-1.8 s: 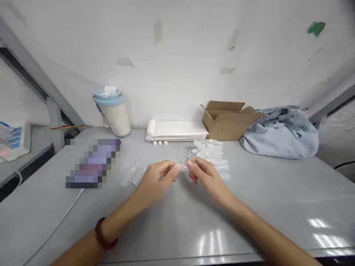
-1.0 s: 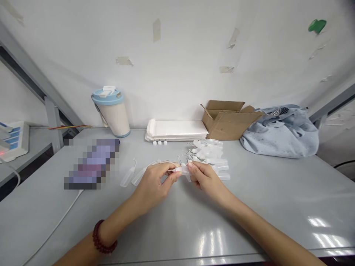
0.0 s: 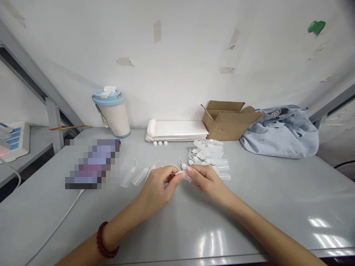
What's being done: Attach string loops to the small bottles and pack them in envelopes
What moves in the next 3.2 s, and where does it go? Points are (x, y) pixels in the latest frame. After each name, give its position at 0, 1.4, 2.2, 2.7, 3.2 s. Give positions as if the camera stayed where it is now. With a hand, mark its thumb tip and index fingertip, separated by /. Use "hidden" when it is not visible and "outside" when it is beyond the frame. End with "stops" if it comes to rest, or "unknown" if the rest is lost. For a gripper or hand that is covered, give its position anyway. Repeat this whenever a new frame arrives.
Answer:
small translucent bottle with string loop: (150, 171) (179, 165) (185, 164) stops
small white cap: (155, 143) (155, 143) (156, 144) (156, 147) (173, 160)
left hand: (183, 174)/(180, 185) (178, 169)/(179, 176) (155, 145)/(157, 142) (157, 150)/(158, 153) (175, 162)/(174, 159)
right hand: (186, 167)/(197, 183) (183, 174)/(176, 158) (185, 172)/(183, 159) stops

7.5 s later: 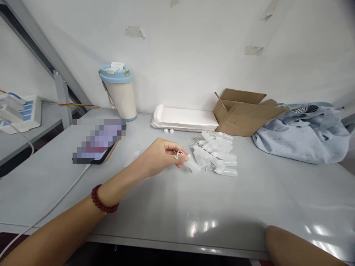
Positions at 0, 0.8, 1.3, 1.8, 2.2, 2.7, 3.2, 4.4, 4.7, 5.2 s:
small translucent bottle with string loop: (191, 164) (185, 159) (184, 160) (188, 160) (191, 161) (191, 160) (193, 159) (193, 158) (196, 160) (193, 160)
small white cap: (183, 157) (177, 153) (176, 155) (177, 153) (181, 158) (182, 156) (183, 156) (184, 156) (186, 157) (186, 159)
left hand: (189, 158)/(189, 158) (184, 153)/(184, 152) (180, 153)/(179, 152) (184, 157)/(180, 154) (185, 159)/(179, 159) (188, 160)/(183, 146) (186, 158)/(188, 157) (188, 158)/(188, 164) (189, 161)/(192, 158) (187, 158)/(178, 172)

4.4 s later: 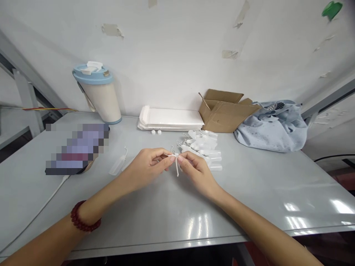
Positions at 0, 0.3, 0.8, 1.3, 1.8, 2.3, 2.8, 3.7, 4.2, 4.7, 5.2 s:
small translucent bottle with string loop: (180, 158) (183, 159) (180, 160) (184, 160) (180, 160) (183, 166) (184, 163) (188, 155) (186, 156) hidden hidden
small translucent bottle with string loop: hidden (128, 166) (128, 166) (128, 166) (128, 166) (128, 166) (128, 166) (136, 161) (139, 160) (174, 163) (177, 161)
small white cap: (172, 157) (173, 157) (173, 159) (174, 159) (171, 159) (176, 165) (176, 163) (183, 148) (182, 148) hidden hidden
left hand: (175, 158)/(176, 164) (177, 161)/(180, 158) (174, 158)/(167, 173) (175, 157)/(175, 164) (176, 157)/(168, 175) (177, 169)/(175, 176) (178, 160)/(168, 177) (150, 157)/(144, 160) (138, 160)/(140, 160) (173, 156)/(170, 152) (176, 160)/(178, 158)
right hand: (178, 156)/(180, 168) (178, 159)/(174, 160) (178, 161)/(178, 160) (177, 160)/(179, 160) (180, 161)/(175, 163) (181, 156)/(185, 172) (180, 161)/(180, 165) (191, 147)/(193, 144) (191, 149)/(189, 147) (171, 173)/(178, 159) (176, 169)/(172, 154)

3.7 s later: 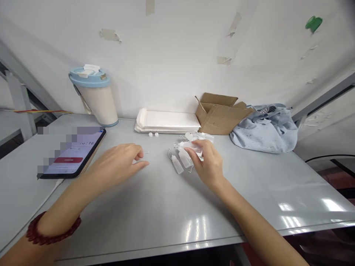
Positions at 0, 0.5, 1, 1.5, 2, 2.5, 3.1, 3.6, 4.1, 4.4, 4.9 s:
small translucent bottle with string loop: (133, 164) (136, 162) (171, 165) (174, 164) (176, 167) (174, 169) (173, 167) (173, 165) (175, 164) (177, 163) (178, 163)
small white cap: (150, 134) (150, 134) (150, 134) (150, 134) (150, 134) (151, 135) (152, 146) (167, 161) (168, 163) (170, 160) (171, 161)
left hand: (147, 160)/(141, 163) (135, 163)/(137, 162) (170, 159)/(167, 154) (173, 162)/(175, 160) (152, 145)/(155, 139) (155, 143)/(157, 135) (154, 147)/(156, 146) (170, 162)/(169, 160) (169, 164)/(162, 157) (172, 161)/(168, 159) (173, 164)/(173, 161)
right hand: (187, 150)/(190, 146) (188, 151)/(186, 149) (168, 175)/(175, 161) (173, 171)/(169, 156) (171, 172)/(170, 157) (169, 174)/(168, 160) (169, 173)/(169, 159) (171, 171)/(168, 160) (174, 169)/(172, 157) (176, 163)/(176, 156) (177, 161)/(177, 156)

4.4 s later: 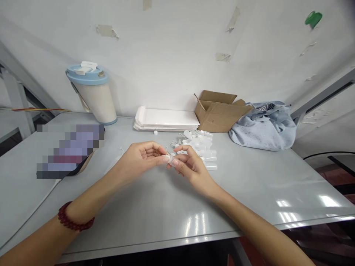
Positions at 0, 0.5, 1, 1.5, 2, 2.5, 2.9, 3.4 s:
small translucent bottle with string loop: (175, 160) (176, 160) (176, 162) (176, 157) (179, 157) (179, 156) (175, 159) (180, 164)
left hand: (170, 159)/(167, 156) (171, 161)/(172, 159) (172, 162)/(175, 165) (168, 152)/(163, 167) (170, 158)/(170, 163) (169, 152)/(166, 167) (170, 157)/(161, 173) (170, 165)/(170, 170)
right hand: (174, 161)/(175, 153) (176, 158)/(175, 153) (176, 158)/(175, 155) (172, 163)/(173, 154) (177, 158)/(174, 163) (177, 159)/(174, 159) (177, 156)/(181, 170) (178, 156)/(190, 173)

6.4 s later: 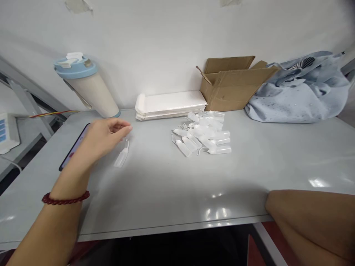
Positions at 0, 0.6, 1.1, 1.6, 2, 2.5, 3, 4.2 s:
small translucent bottle with string loop: (121, 157) (126, 158) (139, 149) (166, 147) (165, 152) (166, 145) stops
left hand: (132, 128)/(131, 129) (130, 147)/(126, 142) (140, 142)/(134, 138) (156, 139)/(155, 138) (154, 138)/(159, 137) (157, 140)/(156, 137) (159, 142)/(158, 141) (161, 142)/(161, 155)

